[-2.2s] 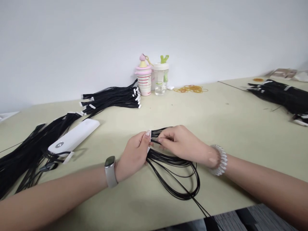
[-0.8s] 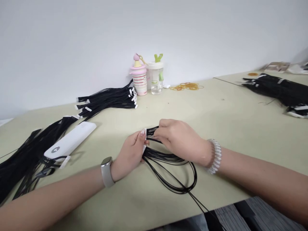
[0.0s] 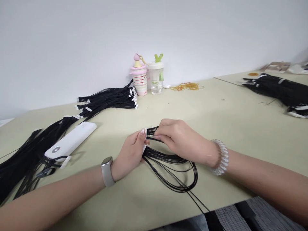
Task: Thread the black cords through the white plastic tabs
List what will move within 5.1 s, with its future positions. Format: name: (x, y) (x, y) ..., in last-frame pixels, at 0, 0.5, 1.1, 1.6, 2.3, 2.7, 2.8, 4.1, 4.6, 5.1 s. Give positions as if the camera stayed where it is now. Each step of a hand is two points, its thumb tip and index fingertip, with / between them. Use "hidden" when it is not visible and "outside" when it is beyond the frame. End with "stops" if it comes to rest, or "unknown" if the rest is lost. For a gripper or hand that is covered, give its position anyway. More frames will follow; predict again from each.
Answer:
black cord bundle with white tabs: (169, 158) (170, 159) (171, 161) (170, 160) (171, 160) (167, 154) (165, 151) (162, 146) (164, 151) (166, 154)
left hand: (147, 131)/(147, 144) (148, 132)/(148, 144) (150, 133)/(150, 145) (150, 131)/(149, 145) (149, 132)/(150, 145) (144, 131)/(145, 143) (142, 130)/(144, 141) (141, 129)/(143, 139) (140, 130)/(142, 140) (144, 131)/(145, 141)
right hand: (158, 135)/(157, 141) (164, 135)/(155, 141) (165, 135)/(159, 136) (160, 135)/(159, 135) (156, 136)/(157, 137) (162, 137)/(170, 129) (164, 141)/(178, 138) (167, 143)/(171, 150) (183, 97)/(178, 87) (161, 134)/(162, 138)

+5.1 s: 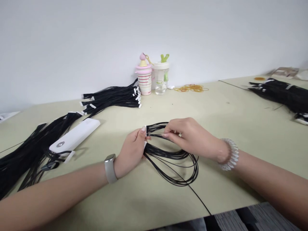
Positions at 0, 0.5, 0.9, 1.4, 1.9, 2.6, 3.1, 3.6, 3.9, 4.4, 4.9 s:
black cord bundle with white tabs: (170, 155) (170, 156) (170, 156) (172, 163) (172, 163) (173, 165) (172, 165) (169, 161) (171, 160) (173, 162) (173, 163)
left hand: (149, 130)/(149, 140) (150, 131)/(149, 141) (148, 131)/(149, 142) (149, 131)/(149, 144) (149, 131)/(149, 145) (153, 132)/(150, 146) (153, 132)/(149, 147) (150, 130)/(148, 142) (151, 131)/(150, 143) (154, 131)/(152, 143) (153, 133)/(152, 146)
right hand: (166, 134)/(167, 139) (166, 134)/(166, 137) (167, 136)/(168, 140) (163, 139)/(168, 142) (165, 141)/(168, 144) (163, 142)/(165, 145) (159, 142)/(162, 143) (164, 140)/(165, 142) (164, 138)/(165, 141) (166, 137)/(163, 140) (164, 137)/(162, 140)

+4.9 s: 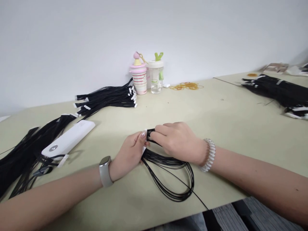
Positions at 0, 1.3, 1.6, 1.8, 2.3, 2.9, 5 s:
black cord bundle with white tabs: (168, 162) (164, 150) (161, 143) (163, 144) (165, 151) (165, 153) hidden
left hand: (147, 133)/(146, 146) (140, 128)/(142, 139) (137, 127)/(140, 136) (138, 127)/(141, 137) (139, 128)/(142, 141) (140, 130)/(143, 142) unknown
right hand: (158, 137)/(157, 139) (161, 144)/(173, 135) (172, 150)/(182, 157) (193, 98)/(190, 97) (160, 131)/(161, 135) (157, 132)/(158, 138) unknown

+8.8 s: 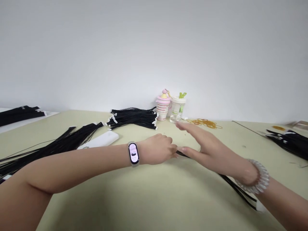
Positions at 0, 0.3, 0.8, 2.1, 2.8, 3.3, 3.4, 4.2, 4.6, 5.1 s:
black cord bundle with white tabs: (221, 175) (194, 156) (217, 146) (194, 171) (207, 183) (196, 149) (197, 148) (199, 147) (186, 139) (183, 145)
left hand: (177, 156)/(173, 155) (176, 153)/(181, 146) (176, 152)/(174, 152) (180, 163)/(177, 158) (179, 163)/(178, 159) (168, 142)/(163, 141) (168, 142)/(163, 140) (170, 145)/(163, 151) (154, 134)/(150, 138) (157, 143)/(154, 143)
right hand: (182, 152)/(177, 127) (195, 159)/(190, 155) (217, 146)/(205, 144) (189, 164)/(188, 171) (189, 166)/(192, 174) (236, 144)/(238, 147) (236, 143)/(239, 147) (253, 123)/(246, 131) (248, 130)/(232, 131) (302, 125)/(267, 137)

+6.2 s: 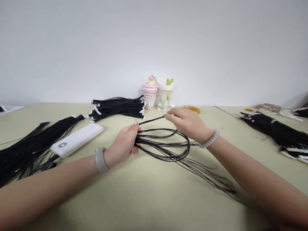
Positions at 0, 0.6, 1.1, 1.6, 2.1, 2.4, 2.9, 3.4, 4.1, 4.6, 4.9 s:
black cord bundle with white tabs: (166, 146) (165, 152) (171, 165) (178, 166) (176, 170) (178, 168) (176, 167) (178, 171) (180, 176) stops
left hand: (143, 122)/(143, 135) (139, 126)/(144, 138) (145, 135)/(150, 147) (154, 146)/(156, 157) (152, 146)/(155, 155) (154, 148)/(157, 157) (154, 146)/(156, 156) (154, 148)/(157, 158) (158, 151)/(163, 162) (159, 151)/(161, 166) (160, 152)/(160, 167)
right hand: (171, 121)/(164, 121) (174, 151)/(188, 158) (158, 154)/(166, 164) (206, 113)/(203, 106) (179, 150)/(175, 147) (186, 130)/(187, 133) (205, 112)/(207, 103) (170, 146)/(168, 150) (165, 152)/(170, 160) (164, 155)/(178, 165) (163, 154)/(176, 162)

